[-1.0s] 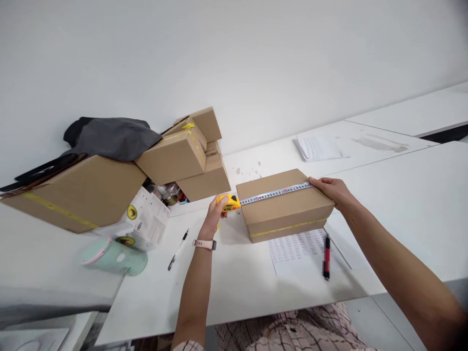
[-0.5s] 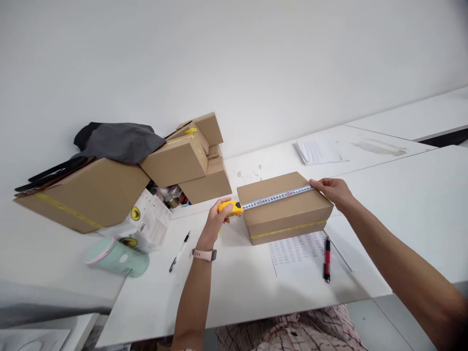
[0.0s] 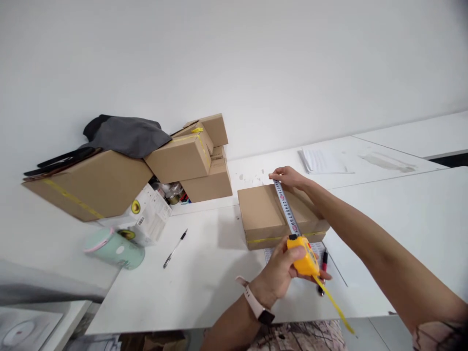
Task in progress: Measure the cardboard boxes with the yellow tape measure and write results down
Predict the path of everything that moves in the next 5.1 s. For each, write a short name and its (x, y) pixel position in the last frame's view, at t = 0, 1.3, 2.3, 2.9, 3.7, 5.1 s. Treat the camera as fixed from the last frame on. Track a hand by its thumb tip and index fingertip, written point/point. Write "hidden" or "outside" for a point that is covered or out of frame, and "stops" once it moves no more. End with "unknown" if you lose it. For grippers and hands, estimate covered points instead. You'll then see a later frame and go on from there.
yellow tape measure: (303, 256) (243, 242) (310, 292) (313, 287) (290, 281) (274, 288)
closed cardboard box with yellow tape stripe: (280, 214) (285, 209) (284, 210) (284, 213) (287, 216) (285, 205)
left hand: (308, 255)/(307, 249) (254, 242)/(243, 229) (335, 318)/(311, 281) (341, 312)/(310, 271) (316, 302)/(281, 250) (279, 306)/(282, 265)
right hand: (266, 178)/(275, 183) (325, 189)/(316, 189) (309, 181)/(297, 181) (305, 189)/(282, 184) (306, 190)/(290, 181) unknown

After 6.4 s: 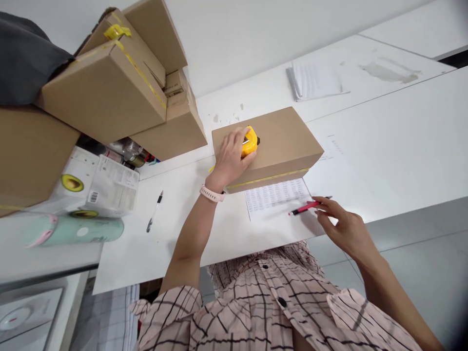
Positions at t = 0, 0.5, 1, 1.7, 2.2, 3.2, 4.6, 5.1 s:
red and black pen: (309, 206) (311, 210) (310, 205) (307, 205) (307, 204) (308, 205) (309, 193) (307, 197)
left hand: (255, 151)/(251, 130) (274, 206)/(276, 194) (299, 249)/(285, 210) stops
right hand: (317, 212)/(312, 200) (296, 197)/(292, 199) (285, 197)/(294, 207) (286, 198)/(295, 208) (286, 198)/(295, 208) (288, 198)/(297, 207) (287, 195)/(293, 203) (287, 197)/(293, 204)

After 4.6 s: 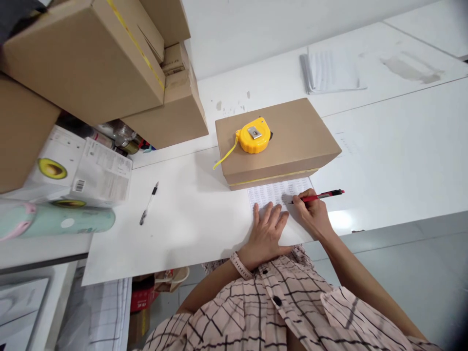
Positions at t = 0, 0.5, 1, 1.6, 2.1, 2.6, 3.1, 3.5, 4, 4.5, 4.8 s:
yellow tape measure: (254, 136) (254, 136) (254, 136) (254, 136) (254, 136) (251, 135) (266, 158) (252, 166) (189, 143) (202, 143) (201, 142)
red and black pen: (317, 197) (315, 201) (313, 201) (313, 202) (333, 207) (310, 194) stops
left hand: (299, 249)/(287, 214) (300, 250)/(287, 214) (301, 250)/(288, 214) (300, 250)/(288, 213) (300, 250)/(287, 213) (272, 172)/(261, 150) (281, 157)/(264, 130) (265, 166)/(247, 139) (183, 138)/(181, 131) (196, 136)/(198, 131) (197, 139)/(195, 130)
right hand: (292, 196)/(297, 205) (291, 198)/(297, 205) (291, 198)/(298, 205) (290, 198)/(298, 205) (315, 196)/(315, 190) (328, 196)/(320, 177) (344, 182)/(333, 176) (336, 141)/(318, 142) (321, 110)/(326, 114) (312, 114)/(316, 128) (318, 109)/(323, 122)

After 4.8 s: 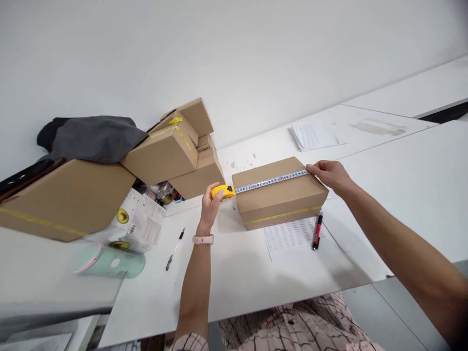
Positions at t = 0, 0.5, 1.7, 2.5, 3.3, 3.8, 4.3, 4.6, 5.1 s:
yellow tape measure: (223, 192) (309, 244) (246, 243) (295, 238) (311, 251) (306, 221) (300, 240) (295, 266) (303, 278)
closed cardboard box with yellow tape stripe: (279, 193) (279, 193) (279, 193) (275, 182) (272, 182) (272, 185) (273, 186) (277, 195) (277, 188)
left hand: (222, 191)/(220, 185) (322, 252)/(307, 234) (258, 245)/(242, 230) (318, 257)/(295, 226) (336, 273)/(308, 238) (328, 231)/(304, 208) (319, 260)/(292, 223) (314, 293)/(291, 248) (317, 300)/(296, 253)
right hand: (305, 165)/(313, 173) (264, 159)/(270, 165) (329, 167)/(317, 171) (286, 149)/(288, 160) (280, 150)/(286, 158) (281, 152)/(288, 160) (284, 152)/(288, 160) (288, 176)/(295, 173) (321, 197)/(303, 190)

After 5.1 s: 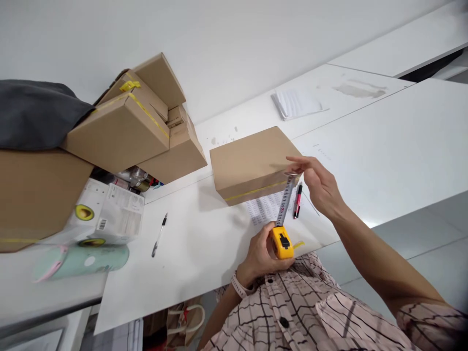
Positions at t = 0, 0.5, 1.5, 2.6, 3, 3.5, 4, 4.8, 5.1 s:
yellow tape measure: (283, 244) (286, 247) (240, 163) stops
red and black pen: (298, 200) (298, 200) (348, 219) (317, 211) stops
left hand: (294, 262)/(277, 224) (299, 267)/(273, 225) (285, 218)/(287, 204) (313, 254)/(303, 224) stops
right hand: (302, 168)/(283, 162) (297, 213)/(292, 213) (328, 203)/(333, 210) (293, 206)/(302, 214) stops

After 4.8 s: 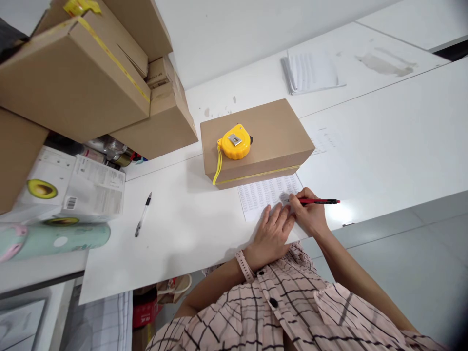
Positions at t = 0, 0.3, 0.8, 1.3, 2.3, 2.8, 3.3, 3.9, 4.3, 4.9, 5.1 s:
yellow tape measure: (235, 142) (235, 142) (235, 142) (235, 142) (249, 163) (234, 178) (179, 150) (184, 148) (268, 228) (284, 207) (269, 217)
red and black pen: (314, 201) (314, 201) (315, 200) (326, 204) (306, 199) stops
right hand: (290, 195)/(298, 204) (291, 194)/(298, 203) (292, 194)/(299, 203) (303, 189)/(307, 196) (321, 184)/(316, 179) (314, 153)/(303, 146) (290, 113)/(292, 117) (288, 114)/(294, 125) (252, 97)/(254, 106) (239, 108)/(249, 116) (265, 70)/(259, 84)

